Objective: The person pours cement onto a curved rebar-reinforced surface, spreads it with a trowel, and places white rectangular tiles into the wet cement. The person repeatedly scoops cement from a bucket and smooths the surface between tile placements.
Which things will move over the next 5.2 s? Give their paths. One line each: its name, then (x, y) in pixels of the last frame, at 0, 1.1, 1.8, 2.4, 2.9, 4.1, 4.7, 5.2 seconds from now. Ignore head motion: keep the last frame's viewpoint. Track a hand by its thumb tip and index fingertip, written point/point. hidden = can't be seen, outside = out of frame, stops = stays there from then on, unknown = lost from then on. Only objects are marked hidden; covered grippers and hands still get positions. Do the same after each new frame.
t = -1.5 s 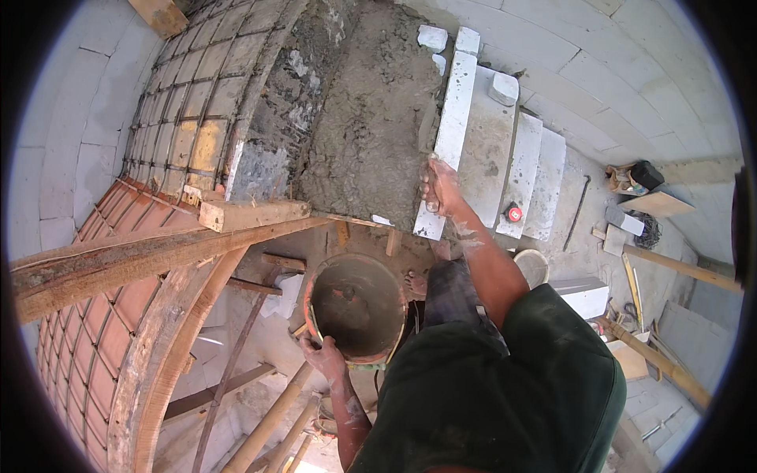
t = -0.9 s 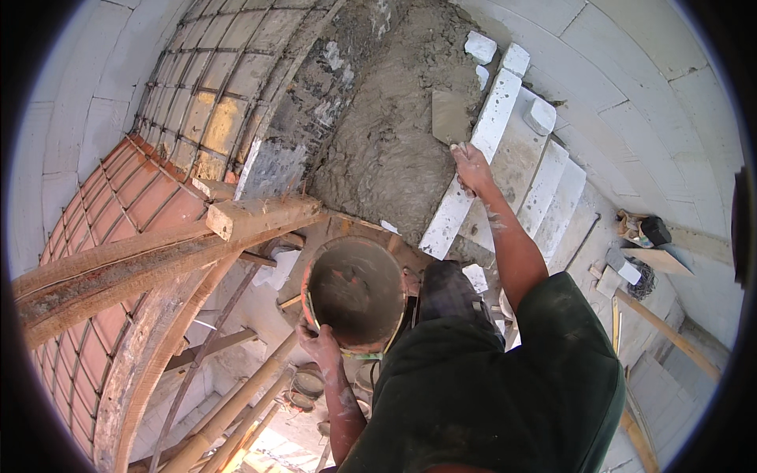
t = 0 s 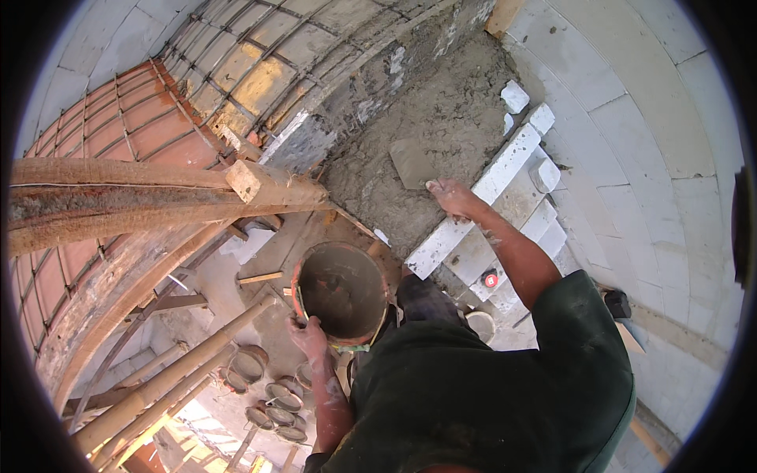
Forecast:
orange cement bucket with yellow-green handle: (339, 293) (354, 273) (330, 275) (291, 303) (287, 298) (294, 310) (350, 308) (352, 275)
steel trowel with wooden handle: (415, 168) (405, 216) (422, 267) (425, 233) (316, 274) (354, 256) (340, 325) (438, 250)
left hand: (314, 320)/(301, 312) (332, 292)/(317, 281) (303, 294)/(290, 275) (264, 314)/(252, 299) (255, 319)/(243, 298) (273, 339)/(257, 320) (315, 335)/(307, 315) (317, 288)/(306, 271)
right hand: (430, 182)/(439, 196) (416, 236)/(427, 232) (416, 303)/(429, 299) (431, 267)/(440, 266) (350, 304)/(347, 284) (363, 301)/(371, 294) (347, 348)/(355, 356) (474, 284)/(456, 277)

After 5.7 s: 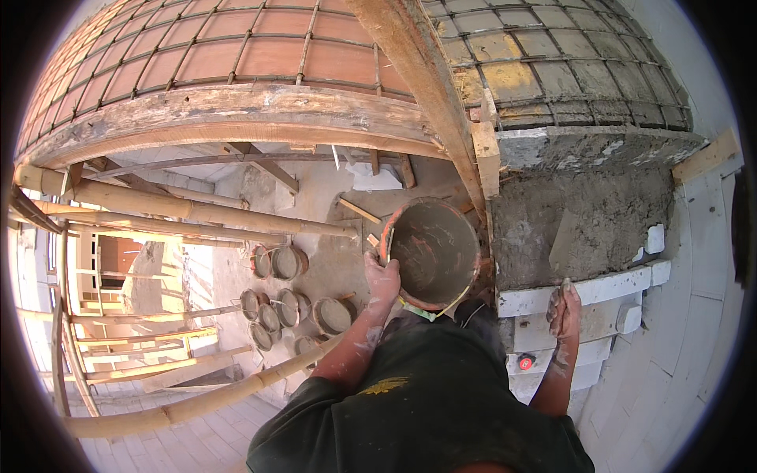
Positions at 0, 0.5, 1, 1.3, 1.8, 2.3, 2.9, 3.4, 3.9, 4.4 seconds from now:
orange cement bucket with yellow-green handle: (429, 254) (402, 247) (385, 266) (384, 261) (399, 255) (398, 249) (395, 252) (387, 249) (359, 264) (322, 270)
steel trowel with wooden handle: (564, 248) (453, 216) (411, 77) (385, 108) (425, 116) (379, 134) (441, 184) (472, 296) (479, 303) (467, 291)
left hand: (394, 261)/(385, 252) (365, 269)/(355, 267) (342, 284)/(334, 282) (341, 282)/(333, 280) (356, 277)/(348, 276) (354, 270)/(347, 269) (356, 273)/(351, 274) (358, 265)/(360, 264) (336, 279)/(339, 281) (371, 257)/(373, 255)
right hand: (566, 286)/(560, 280) (445, 238)/(453, 224) (385, 154)/(389, 143) (402, 160)/(398, 152) (395, 158)/(389, 139) (406, 165)/(398, 145) (464, 221)/(464, 211) (459, 337)/(470, 337) (462, 339)/(467, 343) (455, 328)/(466, 332)

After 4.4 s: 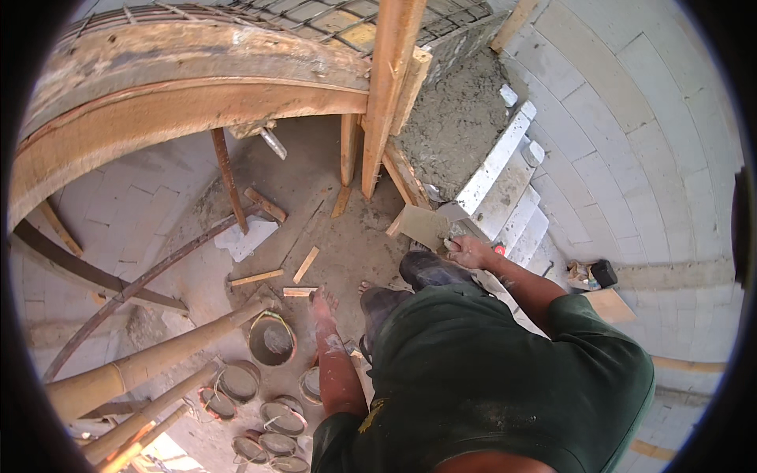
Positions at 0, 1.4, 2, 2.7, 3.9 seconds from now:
steel trowel with wooden handle: (427, 229) (497, 159) (504, 187) (491, 207) (491, 207)
left hand: (320, 286)/(315, 287) (404, 193)/(394, 192) (433, 190)/(428, 180) (456, 225)/(476, 207) (359, 307)/(361, 294)
right hand: (452, 256)/(461, 252) (517, 161)/(516, 167) (499, 205)/(497, 219) (409, 295)/(401, 300) (296, 385)/(293, 385)

